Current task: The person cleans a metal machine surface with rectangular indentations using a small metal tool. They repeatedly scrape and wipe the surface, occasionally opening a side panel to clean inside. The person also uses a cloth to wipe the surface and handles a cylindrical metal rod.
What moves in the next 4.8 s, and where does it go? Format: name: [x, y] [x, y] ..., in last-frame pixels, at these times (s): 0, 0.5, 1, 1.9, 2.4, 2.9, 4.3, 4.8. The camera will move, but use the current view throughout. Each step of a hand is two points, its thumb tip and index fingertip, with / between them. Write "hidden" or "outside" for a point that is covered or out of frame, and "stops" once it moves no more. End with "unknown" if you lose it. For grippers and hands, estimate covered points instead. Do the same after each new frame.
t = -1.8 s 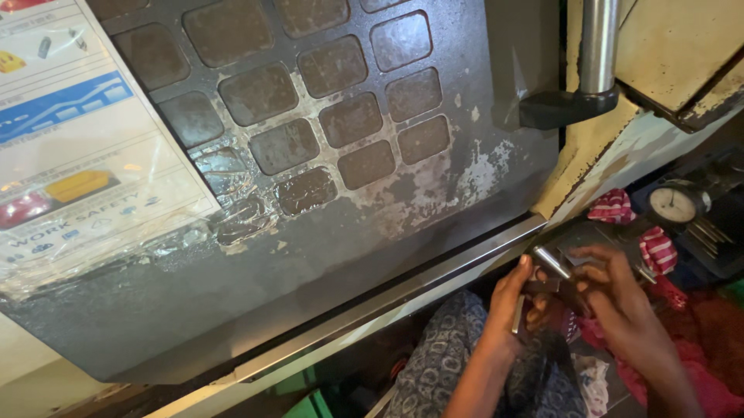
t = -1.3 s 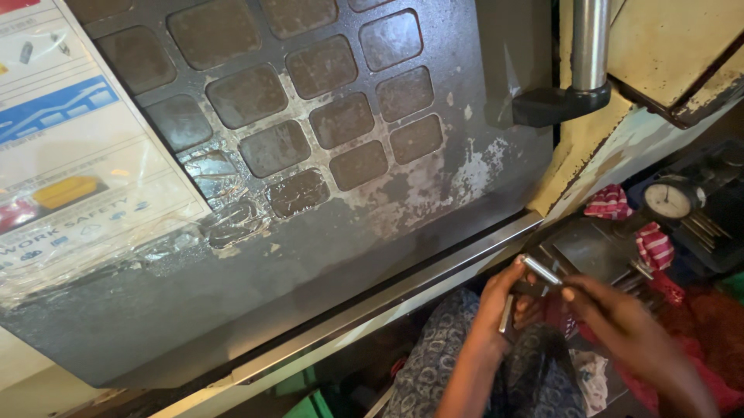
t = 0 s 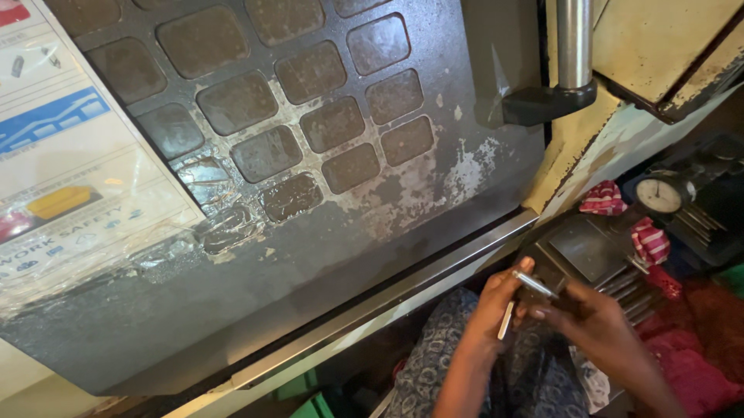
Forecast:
shiny machined steel pin: [535, 284] [533, 300] [582, 260] [481, 302] [504, 272] [551, 264] hidden hidden
dark metal gauge block: [538, 296] [529, 304] [525, 286] [493, 287] [521, 297] [536, 272] hidden hidden
left hand: [523, 263]/[532, 288] [528, 264]/[532, 287] [511, 257]/[522, 271] [466, 253]/[497, 258] [494, 263]/[530, 267] [501, 270]/[516, 267] [498, 259]/[506, 259] [496, 255]/[502, 254]
right hand: [541, 316]/[535, 290] [532, 324]/[531, 316] [555, 268]/[567, 247] [504, 321]/[501, 290] [510, 301]/[519, 269] [544, 290]/[558, 258] [697, 243]/[710, 223] [669, 219]/[677, 225]

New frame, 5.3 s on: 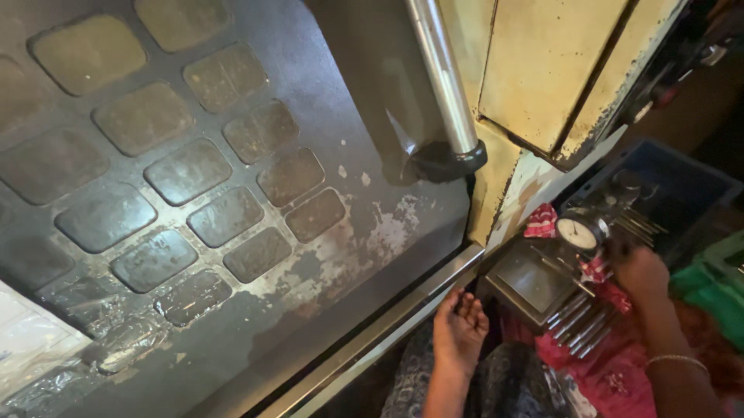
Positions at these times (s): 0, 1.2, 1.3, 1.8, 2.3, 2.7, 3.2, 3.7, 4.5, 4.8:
dull brown metal rod: hidden hidden hidden hidden hidden hidden hidden hidden [543, 386] [532, 376]
left hand: [452, 296]/[459, 294] [448, 292]/[456, 289] [449, 294]/[457, 290] [442, 295]/[449, 292] [447, 292]/[454, 289] [451, 296]/[459, 293] [452, 297]/[461, 293] [602, 382]/[566, 315] [556, 382]/[558, 338] [464, 376]/[459, 309]
right hand: [609, 236]/[618, 245] [612, 239]/[619, 225] [618, 237]/[623, 222] [636, 238]/[633, 232] [642, 294]/[663, 291] [580, 347]/[614, 333] [591, 328]/[625, 319] [658, 336]/[654, 317] [599, 352]/[562, 332] [548, 366]/[503, 368]

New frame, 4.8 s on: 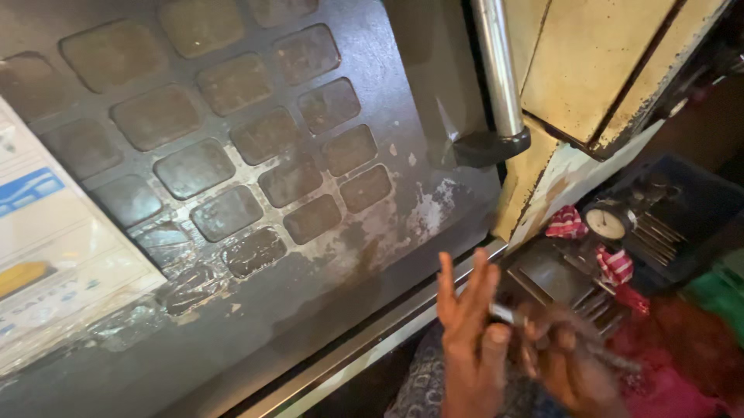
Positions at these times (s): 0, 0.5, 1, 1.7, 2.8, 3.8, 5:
dull brown metal rod: [558, 337] [526, 123] [550, 106] [548, 95] stops
left hand: [502, 320]/[494, 268] [411, 182]/[388, 144] [372, 124]/[342, 82] [362, 122]/[342, 81] [369, 121]/[344, 78] [370, 122]/[342, 80] [369, 121]/[346, 84]
right hand: [573, 327]/[530, 331] [508, 74]/[527, 40] [534, 61]/[488, 81] [532, 54]/[482, 84] [529, 52]/[484, 80] stops

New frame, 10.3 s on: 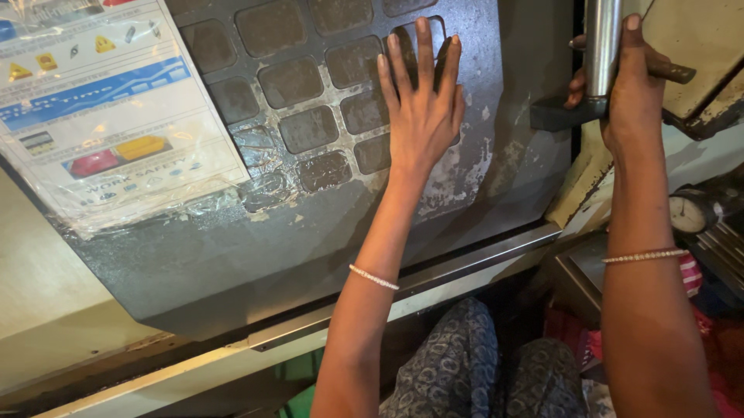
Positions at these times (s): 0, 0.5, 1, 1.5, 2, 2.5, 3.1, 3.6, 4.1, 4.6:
left hand: [456, 84]/[454, 37] [460, 83]/[438, 34] [468, 83]/[428, 35] [463, 78]/[427, 34] [460, 77]/[425, 33] stops

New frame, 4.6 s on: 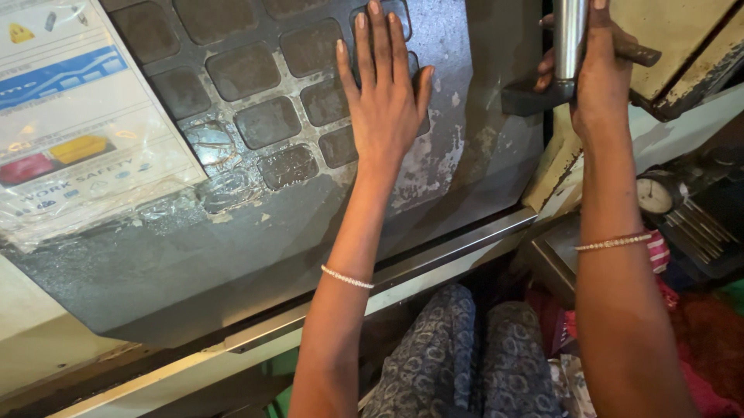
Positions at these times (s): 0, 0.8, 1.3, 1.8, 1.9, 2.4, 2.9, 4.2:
left hand: [429, 65]/[387, 17] [430, 63]/[390, 17] [428, 62]/[387, 15] [426, 63]/[385, 17] [426, 63]/[385, 17] [427, 65]/[388, 18] [428, 65]/[388, 20] outside/[600, 9]
right hand: [606, 5]/[555, 21] [611, 9]/[559, 20] [606, 9]/[562, 16] [603, 13]/[557, 24] [603, 14]/[559, 26] [603, 16]/[559, 26] [604, 17]/[559, 24] [585, 123]/[605, 96]

